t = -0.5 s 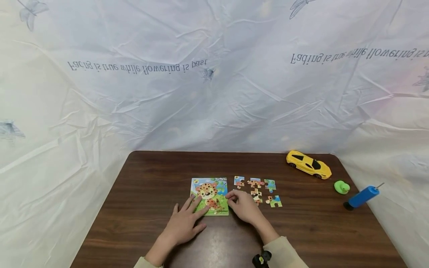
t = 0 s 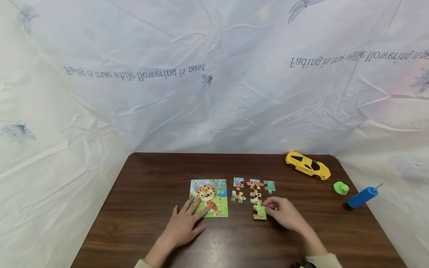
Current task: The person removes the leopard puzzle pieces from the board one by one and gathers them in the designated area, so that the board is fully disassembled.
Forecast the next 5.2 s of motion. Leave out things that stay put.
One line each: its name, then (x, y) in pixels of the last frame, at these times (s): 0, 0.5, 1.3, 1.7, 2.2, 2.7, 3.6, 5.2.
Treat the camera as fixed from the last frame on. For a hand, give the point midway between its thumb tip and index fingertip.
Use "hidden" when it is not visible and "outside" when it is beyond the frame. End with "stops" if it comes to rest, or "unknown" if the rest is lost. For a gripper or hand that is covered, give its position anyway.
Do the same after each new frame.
green corner puzzle piece with an orange patch: (260, 212) (279, 219) stops
puzzle piece with leopard body and grass: (210, 211) (210, 211) (210, 211) (210, 211) (210, 211) (209, 210) (211, 208) (250, 210)
right hand: (266, 209) (285, 216) (269, 211) (240, 211) (213, 209) (209, 210) (211, 209) (255, 207)

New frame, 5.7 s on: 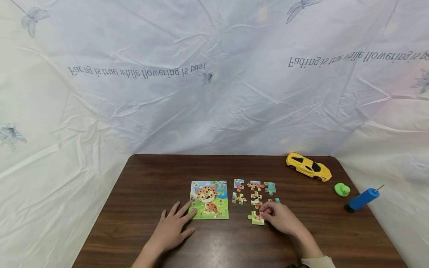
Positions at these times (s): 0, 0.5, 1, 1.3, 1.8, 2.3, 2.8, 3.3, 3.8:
right hand: (263, 216) (262, 212) (236, 215) (220, 214) (201, 214) (200, 213) (200, 210) (202, 209) (201, 206)

